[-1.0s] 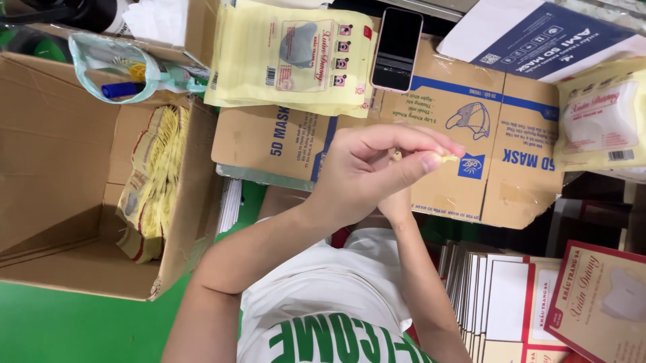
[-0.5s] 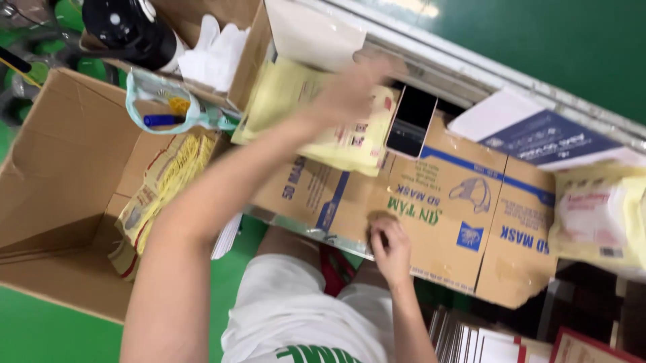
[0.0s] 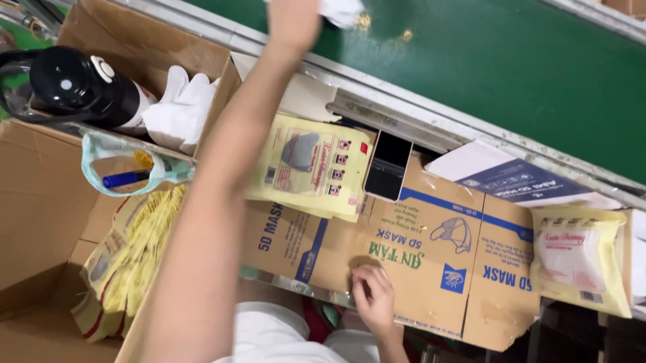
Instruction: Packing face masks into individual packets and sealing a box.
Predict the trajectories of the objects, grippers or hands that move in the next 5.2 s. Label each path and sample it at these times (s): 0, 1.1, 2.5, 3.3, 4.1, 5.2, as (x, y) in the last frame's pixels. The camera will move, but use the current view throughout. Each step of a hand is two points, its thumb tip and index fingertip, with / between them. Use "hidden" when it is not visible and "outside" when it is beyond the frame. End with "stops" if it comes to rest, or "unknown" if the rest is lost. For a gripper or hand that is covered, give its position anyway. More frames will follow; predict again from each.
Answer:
white folded face masks: (340, 10) (384, 268) (403, 272) (420, 315) (346, 326) (383, 311)
yellow mask packet: (306, 165) (306, 165) (346, 189) (385, 276) (359, 312) (394, 296)
left hand: (331, 21)/(328, 21) (370, 281)/(369, 243) (354, 228)/(355, 216) (389, 312)/(393, 291) (376, 310)/(374, 298) (382, 275)/(384, 264)
right hand: (359, 278)/(359, 274) (379, 294)/(421, 270) (400, 284)/(412, 272) (417, 313)/(442, 306) (397, 336)/(392, 322) (405, 322)/(437, 294)

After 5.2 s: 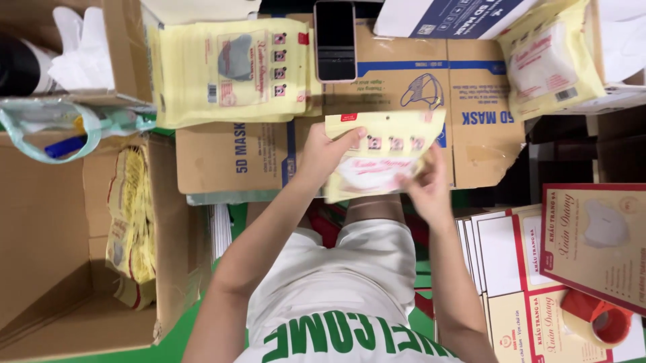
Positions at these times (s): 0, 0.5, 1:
white folded face masks: (376, 171) (528, 63) (556, 61)
yellow mask packet: (384, 153) (538, 46) (559, 50)
left hand: (364, 136)/(364, 125) (367, 150)/(364, 123) (371, 154)/(369, 127)
right hand: (403, 175)/(430, 137) (551, 58)/(571, 31) (382, 139)/(383, 131)

